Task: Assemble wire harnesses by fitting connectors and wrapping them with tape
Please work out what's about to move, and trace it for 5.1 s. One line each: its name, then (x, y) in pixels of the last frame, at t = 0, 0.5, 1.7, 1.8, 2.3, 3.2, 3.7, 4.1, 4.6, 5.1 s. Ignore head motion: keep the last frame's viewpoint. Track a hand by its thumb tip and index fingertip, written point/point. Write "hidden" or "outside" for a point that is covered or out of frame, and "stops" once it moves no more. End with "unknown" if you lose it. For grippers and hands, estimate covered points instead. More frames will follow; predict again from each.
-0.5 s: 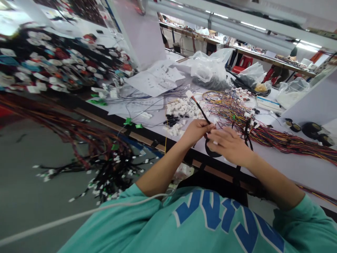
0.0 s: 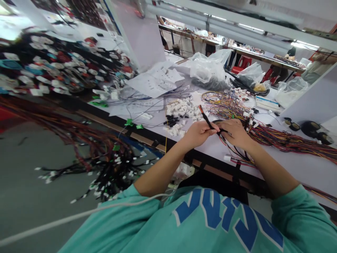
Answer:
black tape roll: (219, 126) (214, 146) (215, 140) (216, 140) (223, 143) (226, 142) (227, 141) (228, 143) (233, 135) (233, 135)
wire harness with white connectors: (217, 133) (219, 130) (225, 133) (226, 134) (223, 127) (231, 131) (231, 128) (226, 130) (225, 134) (226, 135)
left hand: (217, 130)/(219, 132) (219, 123)/(217, 127) (227, 121)/(227, 124) (228, 127)/(227, 129) (226, 128)/(222, 133) (229, 130)/(228, 131) (230, 127)/(228, 131) (226, 127)/(226, 130) (227, 133)/(224, 135) (228, 137)/(226, 139)
right hand: (220, 133)/(215, 129) (225, 149)/(213, 148) (223, 138)/(223, 139) (223, 137)/(223, 138) (228, 141)/(220, 134) (229, 130)/(226, 132) (233, 131)/(229, 124) (226, 154)/(219, 148) (231, 136)/(226, 131) (231, 136)/(227, 130)

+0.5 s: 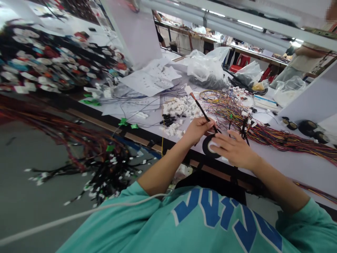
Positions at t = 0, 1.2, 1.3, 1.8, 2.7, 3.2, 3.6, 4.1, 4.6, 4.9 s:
black tape roll: (212, 147) (213, 141) (213, 140) (221, 144) (224, 142) (225, 141) (226, 143) (231, 135) stops
wire harness with white connectors: (216, 129) (223, 133) (224, 133) (221, 127) (229, 131) (229, 128) (224, 130) (223, 133) stops
left hand: (217, 123)/(215, 126) (224, 121)/(225, 124) (226, 126)/(225, 129) (224, 127)/(220, 132) (227, 129)/(226, 131) (228, 127)/(226, 131) (224, 126)/(224, 130) (225, 133)/(222, 134) (226, 136)/(224, 139) (227, 134)/(225, 136)
right hand: (223, 149)/(211, 148) (221, 138)/(221, 139) (221, 137)/(221, 138) (226, 141)/(218, 134) (227, 130)/(224, 132) (231, 130)/(227, 124) (224, 154)/(217, 148) (229, 136)/(224, 130) stops

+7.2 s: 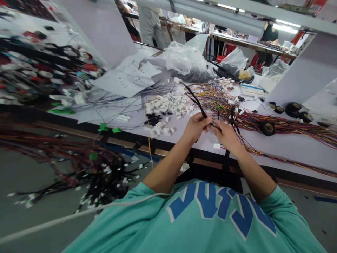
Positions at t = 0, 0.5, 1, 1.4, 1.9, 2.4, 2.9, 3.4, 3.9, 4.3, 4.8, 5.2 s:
black tape roll: (267, 128) (267, 128) (267, 128) (264, 130) (244, 125) (243, 129) (242, 127) (241, 126) (245, 124) (236, 111) (247, 130) (239, 114)
wire harness with white connectors: (211, 124) (212, 125) (222, 125) (231, 124) (234, 124) (234, 124) (236, 124) (238, 124) (238, 125) (236, 126) (241, 124) (236, 126)
left hand: (214, 118)/(209, 120) (217, 126)/(215, 125) (226, 119)/(223, 121) (236, 115)/(231, 118) (240, 117)/(233, 121) (239, 121)/(236, 121) (238, 125)/(238, 125) (242, 121)/(236, 126) (243, 122)/(236, 126) (240, 127)/(234, 127) (240, 124)/(238, 125) (238, 127)/(234, 127)
right hand: (211, 129)/(209, 125) (215, 129)/(215, 134) (228, 124)/(231, 123) (264, 134)/(264, 125) (249, 130)/(250, 121) (246, 124)/(246, 125) (240, 122)/(237, 121) (242, 120)/(240, 112) (240, 127)/(238, 124) (238, 123)/(232, 124) (243, 121)/(242, 121) (239, 122)/(239, 123)

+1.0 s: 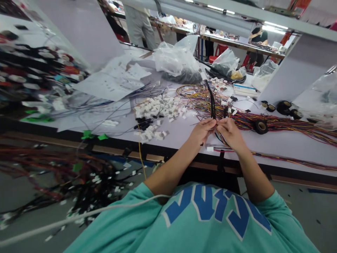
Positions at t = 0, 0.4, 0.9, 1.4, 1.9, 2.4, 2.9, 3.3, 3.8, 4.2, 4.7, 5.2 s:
black tape roll: (260, 126) (257, 128) (237, 125) (236, 128) (235, 127) (234, 126) (238, 124) (228, 112) (240, 130) (231, 114) (224, 115) (233, 132)
wire harness with white connectors: (215, 126) (225, 124) (227, 124) (227, 124) (230, 125) (231, 124) (231, 125) (229, 126) (234, 124) (230, 126) (235, 125) (228, 121)
left hand: (219, 120)/(216, 122) (229, 115)/(224, 118) (233, 117)/(226, 121) (232, 121)/(229, 121) (231, 125)/(231, 125) (235, 121)/(229, 126) (236, 122)/(230, 126) (233, 127)/(227, 127) (233, 124)/(232, 125) (231, 127)/(228, 128) (230, 117)/(231, 122) (230, 124)/(223, 124)
right hand: (221, 124)/(224, 123) (258, 133)/(257, 124) (242, 129)/(243, 121) (240, 124)/(240, 124) (233, 122)/(230, 121) (235, 120)/(233, 112) (234, 127)/(232, 124) (231, 123)/(226, 124) (236, 121)/(235, 121) (232, 122)/(232, 123) (235, 119)/(236, 122) (225, 117)/(227, 119)

